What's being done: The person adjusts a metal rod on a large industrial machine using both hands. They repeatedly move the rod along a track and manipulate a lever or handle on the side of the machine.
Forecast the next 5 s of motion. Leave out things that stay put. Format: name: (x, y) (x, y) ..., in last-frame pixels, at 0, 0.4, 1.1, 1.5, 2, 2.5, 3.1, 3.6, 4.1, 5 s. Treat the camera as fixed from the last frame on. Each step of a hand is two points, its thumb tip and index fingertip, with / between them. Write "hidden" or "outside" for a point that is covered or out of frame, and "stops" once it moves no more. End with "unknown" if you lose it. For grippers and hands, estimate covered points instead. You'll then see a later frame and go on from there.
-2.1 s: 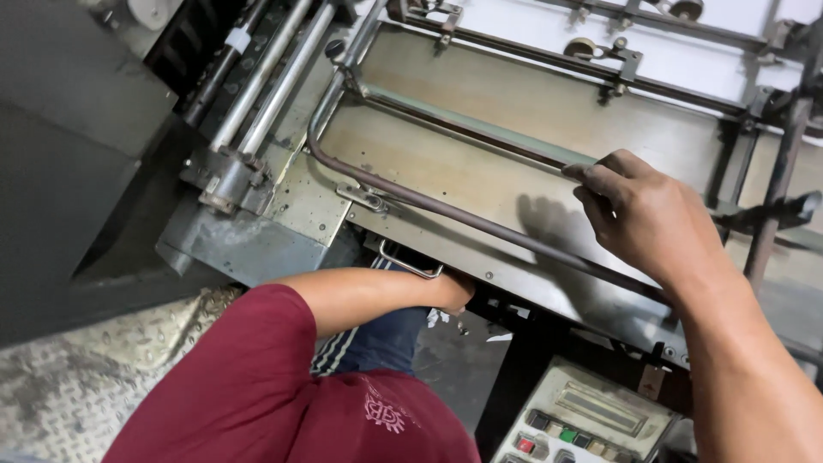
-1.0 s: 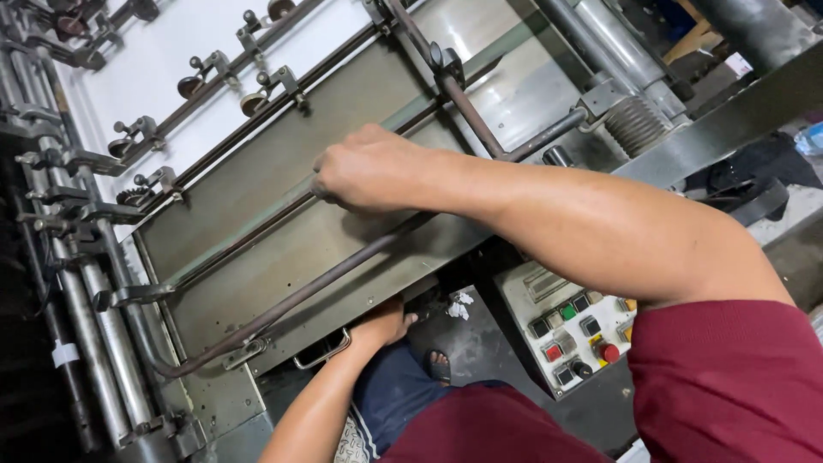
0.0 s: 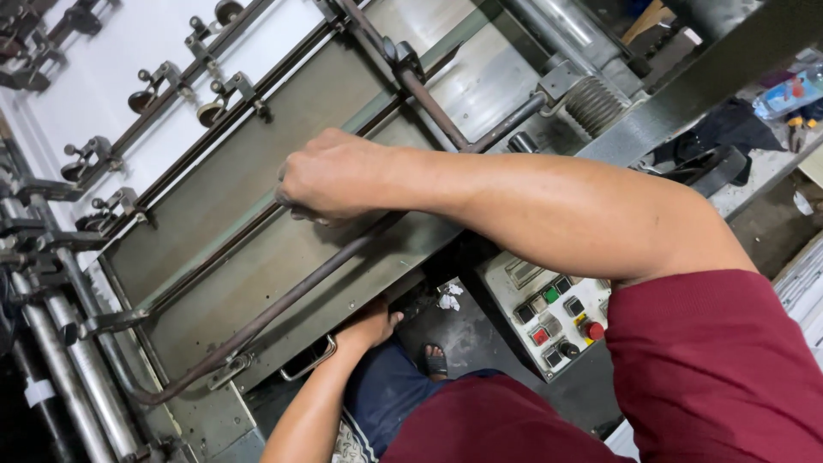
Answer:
thin dark metal guide rod: (275, 210) (259, 212) (241, 244) (248, 242) (244, 246) (237, 249) (232, 252) (248, 222) (273, 203) (266, 220)
left hand: (401, 317)/(380, 296) (395, 318)/(376, 297) (379, 288)/(387, 266) (376, 294)/(387, 269) (373, 294)/(381, 263) (378, 292)/(381, 262) (381, 287)/(385, 260) (396, 313)/(386, 297) (398, 314)/(382, 291) (399, 314)/(389, 292)
right hand: (314, 209)/(312, 201) (304, 230)/(295, 209) (301, 246)/(289, 228) (305, 244)/(299, 221) (301, 247)/(296, 229) (296, 253)/(280, 235) (290, 255)/(273, 238) (301, 230)/(259, 212) (342, 194)/(281, 161) (332, 220)/(291, 170)

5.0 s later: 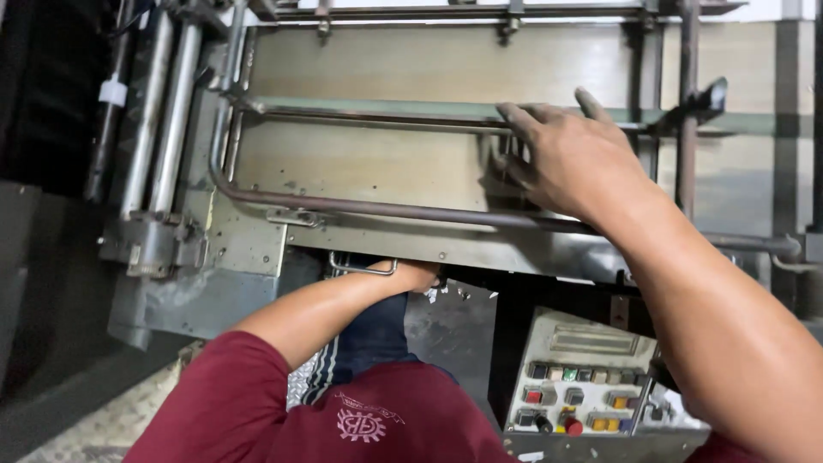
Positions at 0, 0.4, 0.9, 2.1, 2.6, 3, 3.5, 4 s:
thin dark metal guide rod: (450, 122) (449, 109) (439, 110) (434, 109) (433, 113) (436, 116) (417, 124) (408, 121)
black round locking knob: (206, 78) (206, 78) (206, 78) (175, 58) (184, 64) (191, 68) (194, 67) (188, 71)
left hand: (445, 280)/(449, 257) (442, 269)/(471, 241) (280, 115)/(281, 117) (196, 77)/(180, 50) (204, 49)/(193, 44) (181, 71)/(185, 54) (194, 75)/(190, 55) (192, 77)/(174, 54)
right hand: (501, 166)/(507, 98) (501, 151)/(501, 95) (487, 137)/(490, 93) (478, 128)/(481, 89) (467, 140)/(476, 106) (467, 144)/(477, 111) (469, 146)/(475, 114) (465, 151)/(470, 115)

